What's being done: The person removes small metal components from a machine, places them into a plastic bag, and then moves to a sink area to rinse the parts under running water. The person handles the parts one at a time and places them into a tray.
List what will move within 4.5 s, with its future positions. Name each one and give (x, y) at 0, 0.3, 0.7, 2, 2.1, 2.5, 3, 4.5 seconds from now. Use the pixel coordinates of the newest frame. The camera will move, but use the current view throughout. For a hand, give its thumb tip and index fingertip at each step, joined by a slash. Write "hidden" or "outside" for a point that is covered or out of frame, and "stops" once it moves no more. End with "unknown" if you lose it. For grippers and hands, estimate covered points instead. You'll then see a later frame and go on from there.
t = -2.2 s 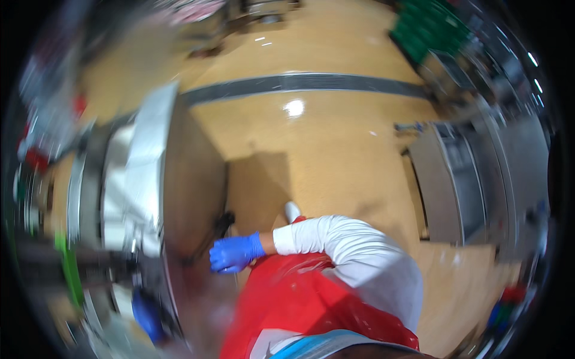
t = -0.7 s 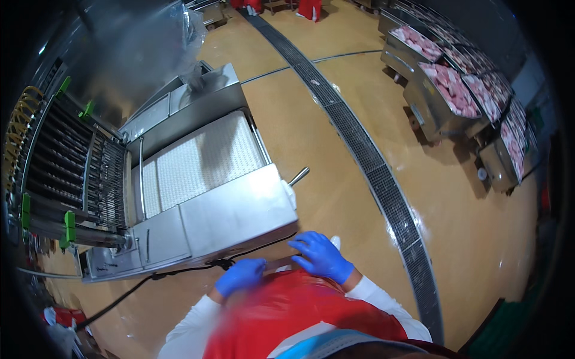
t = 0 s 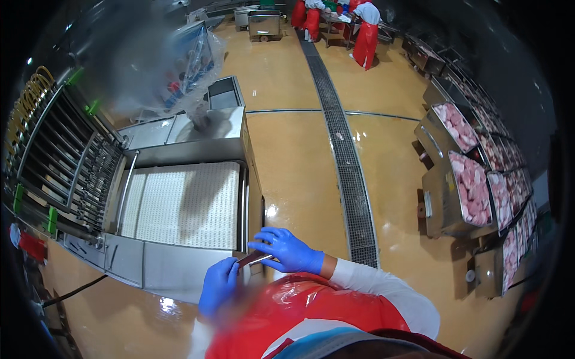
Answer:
flat metal bar tool: (253, 258) (284, 220) (242, 188) (83, 195) (81, 195) (70, 196) (84, 194) (95, 167)
left hand: (238, 266)/(238, 265) (273, 224)/(269, 219) (211, 277)/(199, 280) (220, 280)/(207, 285) stops
right hand: (264, 259)/(253, 244) (297, 227)/(290, 223) (256, 188)/(252, 189) (90, 195)/(92, 193) (83, 189)/(84, 188) (74, 182)/(75, 181) (89, 184)/(88, 181) (94, 164)/(93, 161)

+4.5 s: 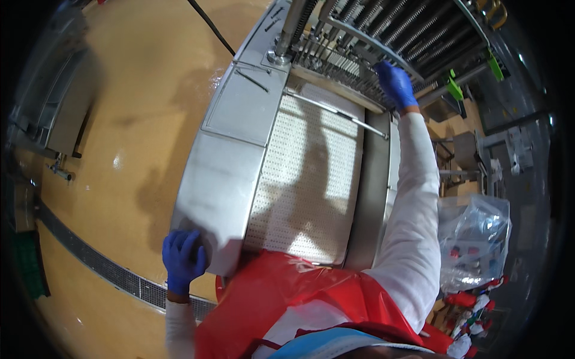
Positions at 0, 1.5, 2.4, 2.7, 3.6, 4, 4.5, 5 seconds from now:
flat metal bar tool: (372, 68) (399, 70) (385, 73) (388, 76) (387, 79) (412, 51) (374, 60) (365, 71)
right hand: (376, 69)/(380, 66) (403, 78)/(408, 85) (394, 83)/(399, 85) (396, 85)/(399, 87) (400, 88)/(397, 88) (410, 70)/(414, 65) (378, 70)/(379, 74) (374, 79)/(376, 79)

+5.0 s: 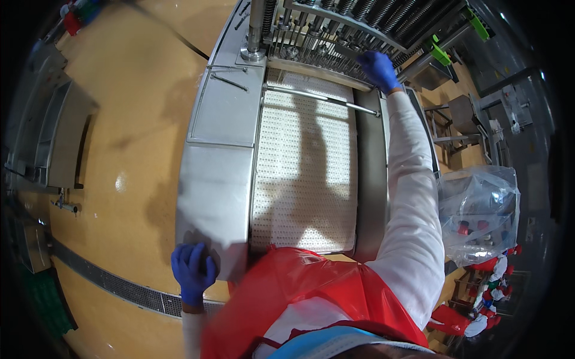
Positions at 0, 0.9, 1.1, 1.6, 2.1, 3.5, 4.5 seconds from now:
flat metal bar tool: (348, 52) (382, 56) (403, 34) (423, 45) (377, 69) hidden (404, 52)
right hand: (359, 59)/(362, 59) (387, 57)/(387, 55) (400, 47)/(402, 50) (414, 61)/(413, 61) (387, 77)/(390, 78) (390, 75)/(389, 73) (402, 68)/(399, 63)

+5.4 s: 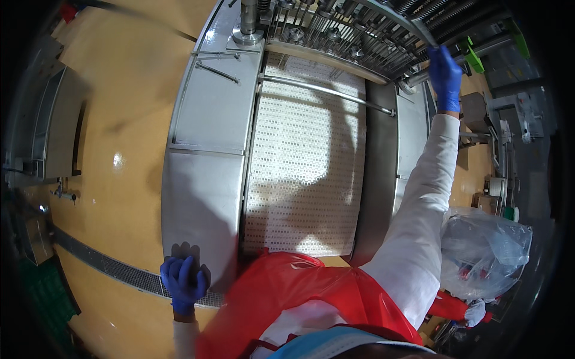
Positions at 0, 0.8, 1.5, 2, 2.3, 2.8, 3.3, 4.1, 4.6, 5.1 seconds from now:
flat metal bar tool: (425, 34) (410, 49) (400, 50) (439, 66) (425, 73) (455, 70) (431, 60) hidden hidden (314, 157)
right hand: (427, 52)/(429, 52) (425, 59)/(427, 60) (409, 63)/(414, 61) (437, 77)/(436, 83) (431, 78)/(430, 79) (434, 69)/(426, 73) (425, 62)/(418, 68) (422, 60)/(414, 67) (413, 71)/(405, 77) (319, 165)/(326, 164)

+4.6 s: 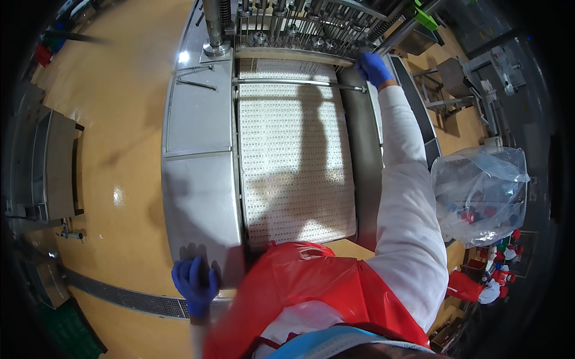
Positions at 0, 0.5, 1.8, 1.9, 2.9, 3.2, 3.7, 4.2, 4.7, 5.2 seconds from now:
steel injector needle cluster with round head: hidden hidden hidden hidden hidden hidden (365, 53) (384, 46) (259, 53) (169, 44)
left hand: (211, 269)/(199, 259) (210, 269)/(197, 259) (141, 284)/(138, 279) (139, 279)/(136, 272) (143, 121)/(147, 114) (191, 116)/(195, 109) (187, 120)/(190, 115) (183, 123)/(189, 114) (227, 85)/(241, 47) (184, 54)/(191, 44)
right hand: (372, 46)/(366, 54) (305, 153)/(311, 151) (238, 232)/(253, 222) (238, 231)/(254, 223) (280, 162)/(295, 156) (348, 70)/(359, 63) (358, 59)/(363, 52) (373, 49)/(382, 44) (257, 62)/(259, 39) (329, 56)/(334, 53)

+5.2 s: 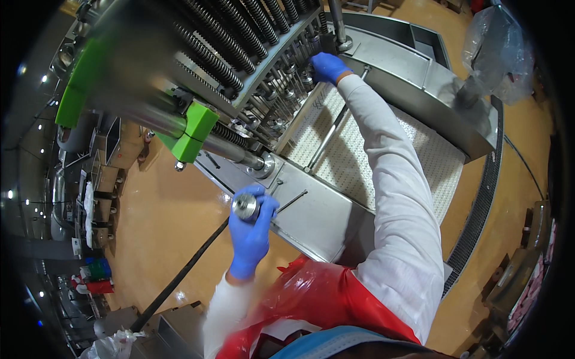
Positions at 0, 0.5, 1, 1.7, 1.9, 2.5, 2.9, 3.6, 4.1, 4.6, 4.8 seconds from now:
steel injector needle cluster with round head: (245, 207) (229, 244) (236, 236) (234, 230) (231, 244) (226, 271) (228, 270) (233, 254) (224, 289) (226, 293) (227, 311)
steel injector needle cluster with round head: hidden (316, 48) (362, 28) (233, 203) (227, 218) (230, 252) (231, 250) (224, 234) (215, 273) (221, 278) (220, 299)
steel injector needle cluster with round head: hidden hidden hidden (310, 76) (309, 51) (315, 52) (363, 0) (229, 212) (219, 258) (234, 271) (230, 290)
steel injector needle cluster with round head: hidden hidden hidden hidden hidden hidden hidden (293, 90) (294, 77) (294, 75) (301, 75)
left hand: (268, 201)/(260, 188) (251, 242)/(241, 233) (261, 222)/(258, 211) (258, 214)/(245, 190) (256, 228)/(245, 212) (249, 254)/(244, 244) (249, 250)/(247, 240) (250, 235)/(234, 218) (239, 273)/(223, 258) (243, 275)/(236, 266) (238, 292)/(232, 285)
right hand: (317, 74)/(315, 68) (311, 56)/(315, 45) (353, 38)/(356, 22) (305, 81)/(310, 74) (305, 60)/(309, 52) (312, 61)/(313, 49) (356, 3)/outside (290, 100)/(296, 92) (291, 83)/(296, 74) stops

